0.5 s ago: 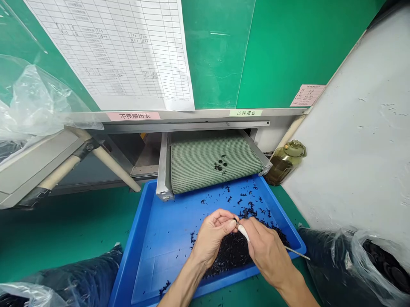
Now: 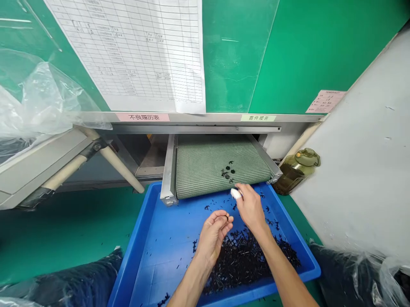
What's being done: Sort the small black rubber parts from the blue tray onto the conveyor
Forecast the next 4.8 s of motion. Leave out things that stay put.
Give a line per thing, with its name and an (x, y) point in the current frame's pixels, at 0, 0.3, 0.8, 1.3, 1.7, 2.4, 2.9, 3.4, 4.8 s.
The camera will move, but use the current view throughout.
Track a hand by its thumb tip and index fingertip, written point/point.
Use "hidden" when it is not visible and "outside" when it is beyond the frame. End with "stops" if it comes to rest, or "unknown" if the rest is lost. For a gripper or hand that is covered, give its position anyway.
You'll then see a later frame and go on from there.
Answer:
thin metal trimming tool: (274, 241) (267, 230) (256, 216) (259, 214) hidden hidden (261, 218) (245, 215) (271, 223)
small black rubber part: (231, 181) (224, 184) (222, 206) (222, 207) (225, 205) hidden hidden hidden hidden
small black rubber part: (233, 171) (233, 171) (233, 171) (233, 171) (233, 171) (226, 206) (228, 207) (231, 211) (235, 216)
left hand: (229, 217)/(226, 215) (218, 204)/(221, 204) (222, 204)/(225, 212) (221, 204)/(225, 215) (223, 201)/(225, 209) (225, 204)/(227, 210) (227, 205)/(229, 211) (228, 209)/(233, 217) (235, 217)/(236, 224)
right hand: (240, 194)/(234, 187) (231, 189)/(223, 184) (239, 212)/(229, 209) (236, 211)/(232, 216) (236, 205)/(229, 202) (241, 212)/(225, 204) (245, 215)/(232, 209) (238, 213)/(232, 216) (248, 222)/(239, 225)

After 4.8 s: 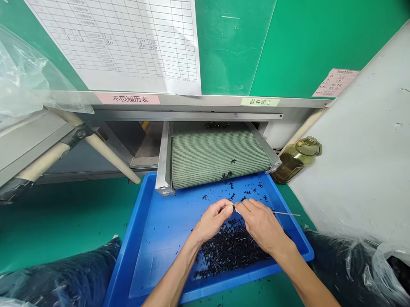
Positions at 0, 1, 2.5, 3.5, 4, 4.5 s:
small black rubber part: (233, 206) (209, 196) hidden hidden hidden hidden
small black rubber part: (230, 173) (230, 173) (229, 203) stops
left hand: (233, 207)/(233, 213) (209, 192)/(210, 190) (229, 200)/(231, 201) (229, 201)/(232, 203) (226, 198)/(230, 210) (228, 200)/(230, 208)
right hand: (246, 212)/(236, 214) (246, 201)/(236, 194) (245, 212)/(233, 204) (246, 211)/(233, 200) (235, 209)/(227, 203) (245, 212)/(230, 199)

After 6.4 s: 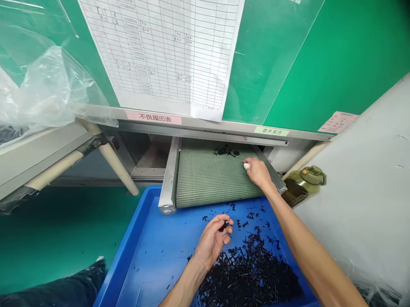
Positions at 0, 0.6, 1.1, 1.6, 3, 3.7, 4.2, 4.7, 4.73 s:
thin metal trimming tool: hidden hidden hidden hidden (235, 222) (248, 226) (258, 229) hidden hidden
small black rubber part: (236, 153) (227, 150) (218, 201) (214, 216) (217, 218) (222, 221) (222, 222) (228, 222) (227, 221)
left hand: (226, 219)/(228, 219) (216, 211)/(222, 215) (210, 208)/(218, 209) (214, 211)/(222, 217) (217, 214)/(223, 222) (221, 215)/(227, 225) (222, 215)/(225, 227) (226, 216)/(228, 225) (226, 216)/(228, 224)
right hand: (250, 167)/(243, 163) (232, 155)/(227, 153) (224, 200)/(220, 199) (227, 218)/(218, 215) (227, 222)/(220, 217) (245, 229)/(229, 217) (243, 227)/(232, 230) (240, 224)/(231, 221) (240, 223)/(231, 219)

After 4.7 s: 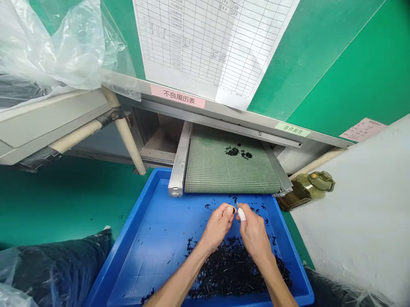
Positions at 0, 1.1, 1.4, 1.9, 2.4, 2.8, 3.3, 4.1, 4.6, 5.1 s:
thin metal trimming tool: hidden (250, 175) (240, 209) (243, 213) (243, 210) (253, 217) (265, 226) hidden hidden hidden
small black rubber part: hidden (240, 171) (227, 204) (228, 206) (231, 208) (232, 208) (233, 209) (227, 204) (218, 208) hidden
small black rubber part: hidden hidden (239, 148) (239, 148) (239, 148) (239, 148) (239, 148) (239, 148) (242, 148) (225, 201)
left hand: (233, 205)/(233, 213) (219, 196)/(225, 197) (225, 201)/(229, 204) (226, 200)/(229, 208) (229, 205)/(230, 213) (230, 205)/(232, 214) (231, 205)/(234, 214) (229, 202)/(230, 206) (221, 198)/(224, 202) (223, 200)/(228, 206)
right hand: (244, 214)/(235, 209) (244, 175)/(239, 173) (236, 208)/(228, 205) (236, 211)/(227, 203) (236, 212)/(231, 209) (238, 213)/(230, 203) (248, 218)/(238, 217) (249, 205)/(239, 193) (245, 148)/(243, 148) (238, 205)/(226, 200)

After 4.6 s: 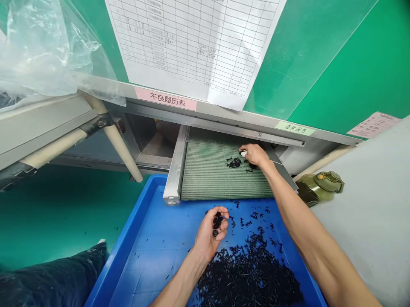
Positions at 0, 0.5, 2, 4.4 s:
small black rubber part: (242, 151) (223, 212) (226, 213) hidden
left hand: (220, 207)/(224, 210) (223, 209)/(228, 216) (226, 208)/(228, 215) (238, 229)/(244, 223)
right hand: (245, 150)/(242, 151) (239, 214)/(225, 208) (235, 217)/(226, 217) unknown

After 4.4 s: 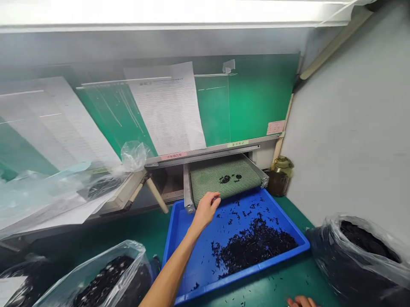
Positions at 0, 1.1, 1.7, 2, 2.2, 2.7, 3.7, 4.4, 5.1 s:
small black rubber part: (219, 197) (229, 202) (228, 242) (227, 265) (217, 253) hidden hidden hidden hidden
round black rubber part: (238, 177) (238, 177) (238, 177) (238, 177) (238, 177) (244, 178) (221, 247) hidden hidden
round black rubber part: hidden hidden hidden (228, 181) (228, 181) (228, 181) (228, 181) (228, 182) (228, 238)
left hand: (221, 199)/(223, 196) (231, 206)/(228, 200) (224, 270)/(228, 286) (222, 257)/(229, 271) (213, 248)/(220, 258) (212, 240)/(211, 242) (217, 238)/(222, 247) (219, 237)/(221, 241) (218, 240)/(221, 242)

